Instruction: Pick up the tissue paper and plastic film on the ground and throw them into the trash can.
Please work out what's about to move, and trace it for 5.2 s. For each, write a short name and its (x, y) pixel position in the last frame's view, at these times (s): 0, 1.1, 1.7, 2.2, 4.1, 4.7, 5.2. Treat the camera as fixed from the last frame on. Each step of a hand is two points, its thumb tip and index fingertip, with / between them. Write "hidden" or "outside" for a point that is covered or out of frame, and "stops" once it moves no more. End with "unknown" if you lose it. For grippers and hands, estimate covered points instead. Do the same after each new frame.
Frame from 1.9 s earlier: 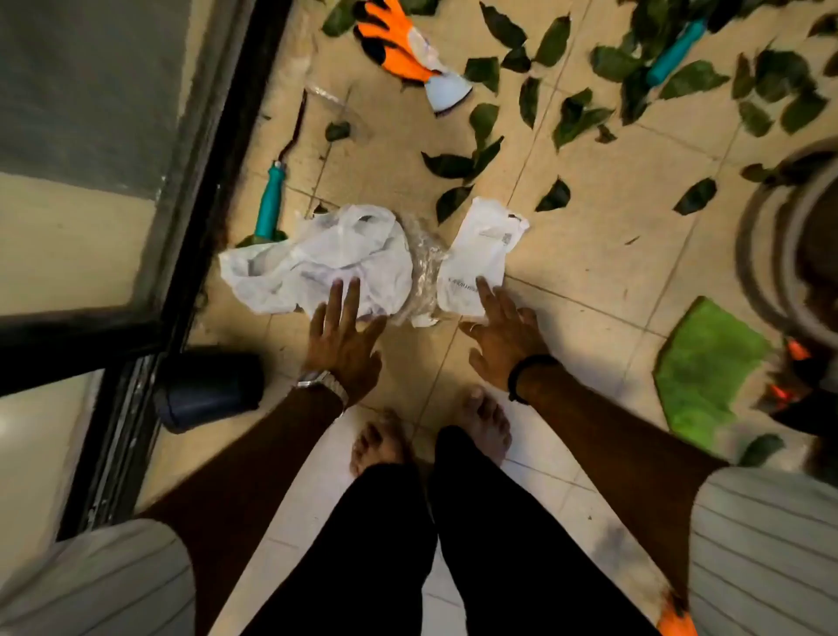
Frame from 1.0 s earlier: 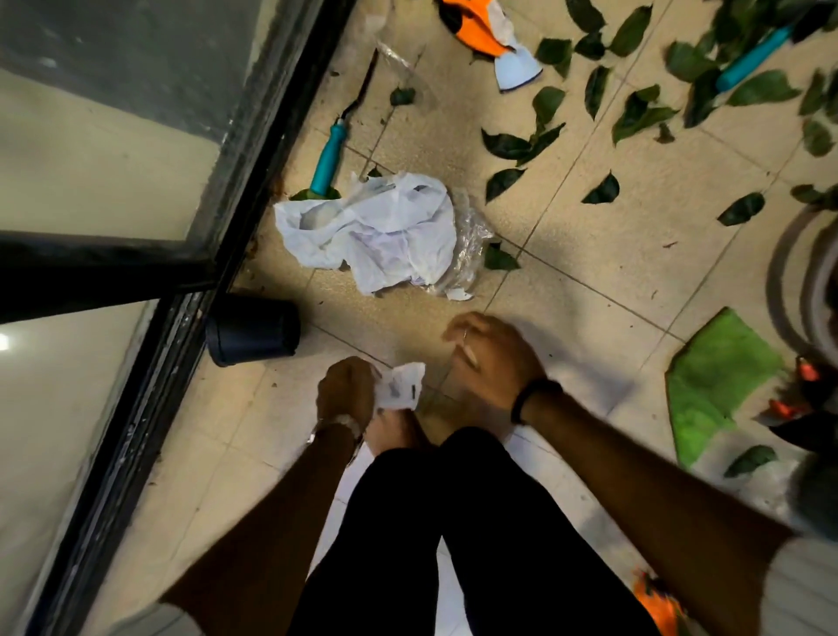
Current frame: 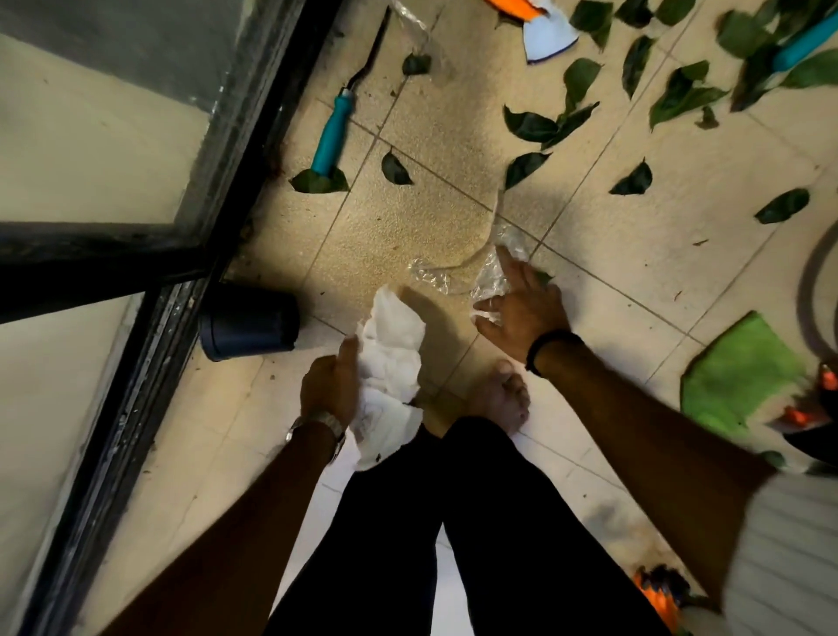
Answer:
large crumpled white tissue: (390, 348) hidden hidden hidden outside outside outside

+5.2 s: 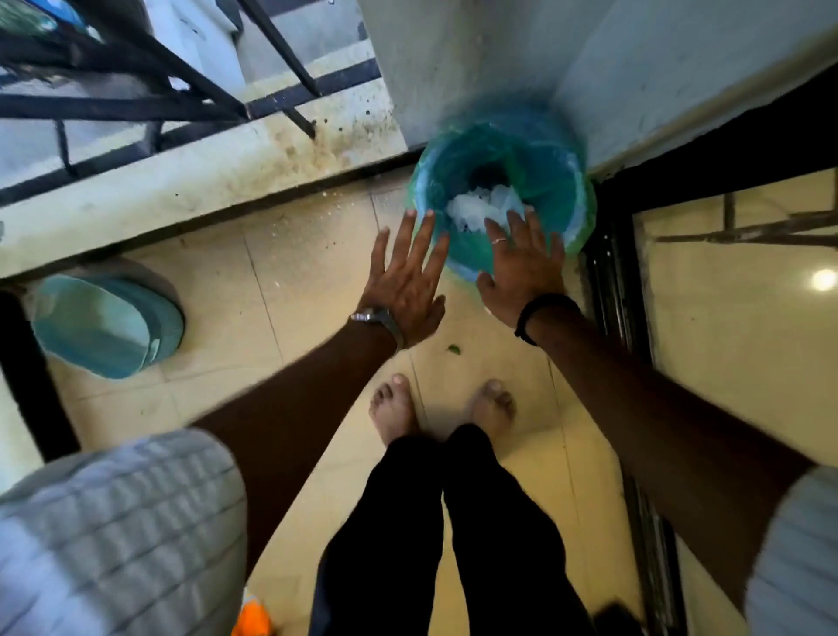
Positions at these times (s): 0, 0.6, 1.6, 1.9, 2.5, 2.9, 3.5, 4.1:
left hand: (441, 295)/(439, 225) (497, 635)/(492, 439) outside outside outside outside outside outside
right hand: (485, 271)/(495, 217) outside/(628, 505) outside outside outside outside outside outside

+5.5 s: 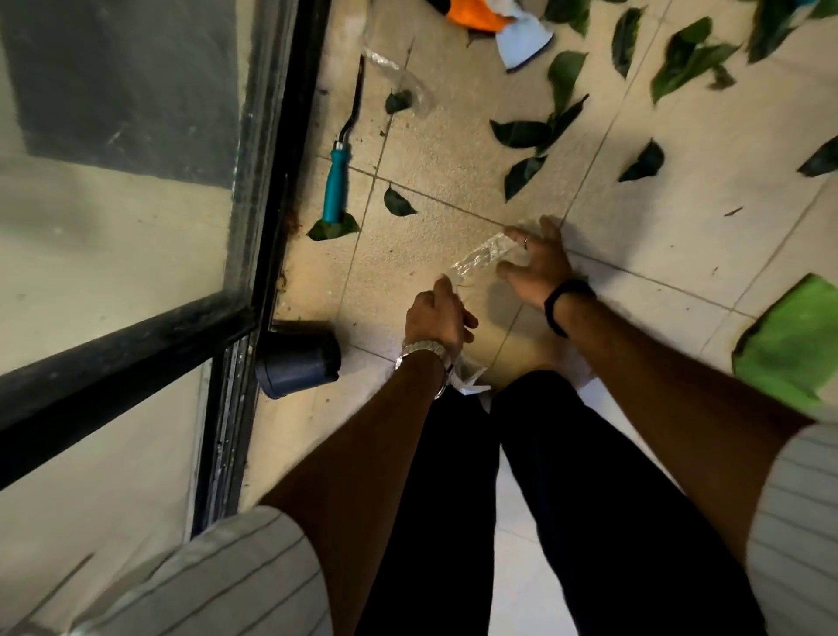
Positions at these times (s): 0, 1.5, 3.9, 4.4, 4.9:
left hand: (438, 273)/(470, 315) (579, 36)/(578, 157) unknown
right hand: (498, 267)/(508, 231) (703, 197)/(611, 113) unknown

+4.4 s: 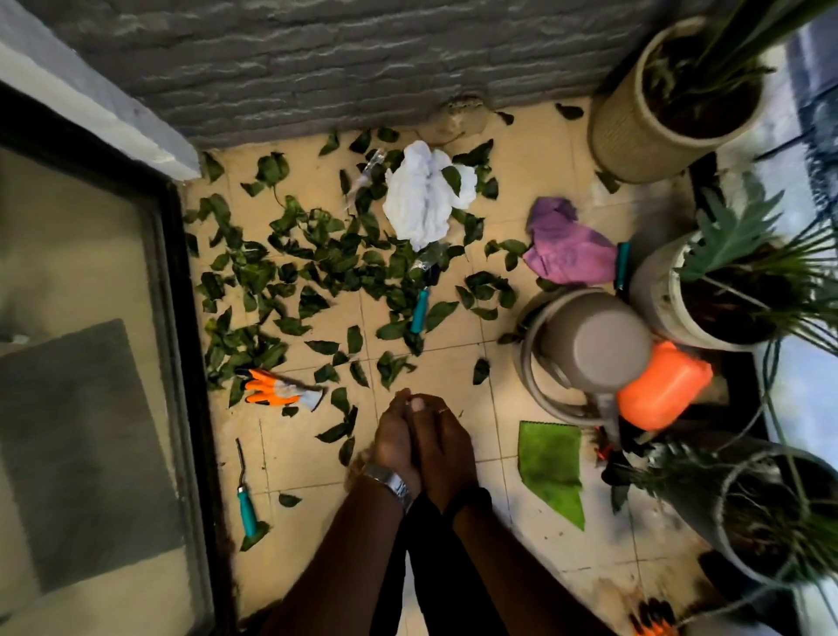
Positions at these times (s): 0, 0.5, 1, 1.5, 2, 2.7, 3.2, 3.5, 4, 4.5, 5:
white plastic bag: (426, 193) (426, 193) (426, 193) (423, 185) (344, 238) (364, 314) (365, 313) (361, 315) (357, 336) stops
crinkled clear plastic wrapper: hidden (433, 237) (433, 237) (433, 237) (433, 237) (439, 243) (409, 244) (387, 236) (365, 223) (338, 207) hidden
right hand: (415, 403)/(411, 406) (412, 331)/(425, 347) (421, 271)/(430, 274) (389, 223)/(398, 209) (411, 244)/(403, 238) (432, 268)/(418, 252) (411, 233)/(416, 245) (387, 221)/(387, 218) (352, 206)/(346, 203) (326, 170)/(344, 197) (241, 183)/(268, 191)

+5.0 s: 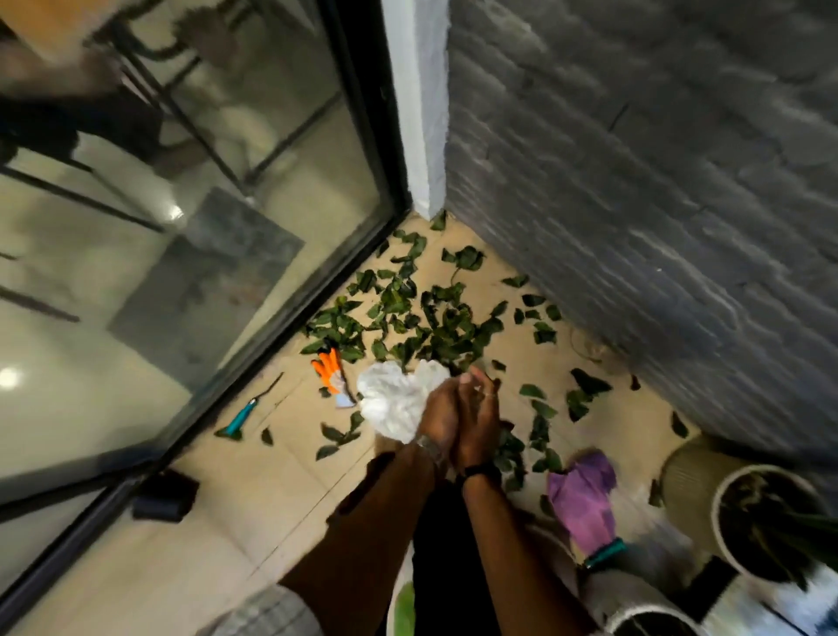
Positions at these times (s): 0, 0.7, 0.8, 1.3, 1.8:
white plastic bag: (398, 396) (402, 404) (408, 404) (434, 424) (347, 420)
left hand: (475, 380)/(491, 387) (375, 424)/(363, 422) (376, 419)/(351, 412) (356, 423)/(367, 440) (108, 502)/(132, 511)
right hand: (459, 377)/(464, 373) (402, 422)/(411, 426) (404, 426)/(412, 415) (426, 449)/(433, 452) (428, 386)/(435, 403)

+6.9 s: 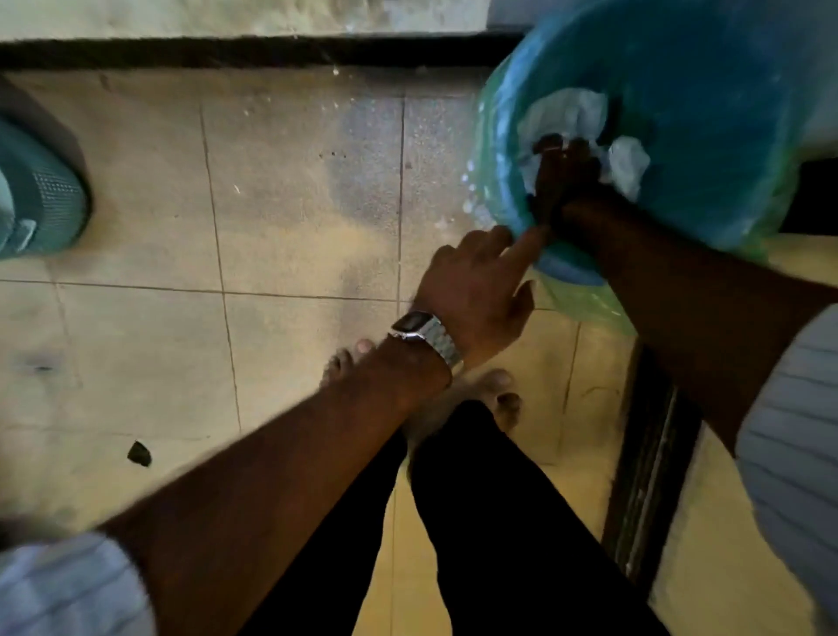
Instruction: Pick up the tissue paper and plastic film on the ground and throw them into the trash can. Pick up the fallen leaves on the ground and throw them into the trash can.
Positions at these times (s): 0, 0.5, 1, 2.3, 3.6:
left hand: (523, 295)/(535, 234) (518, 304)/(525, 280) unknown

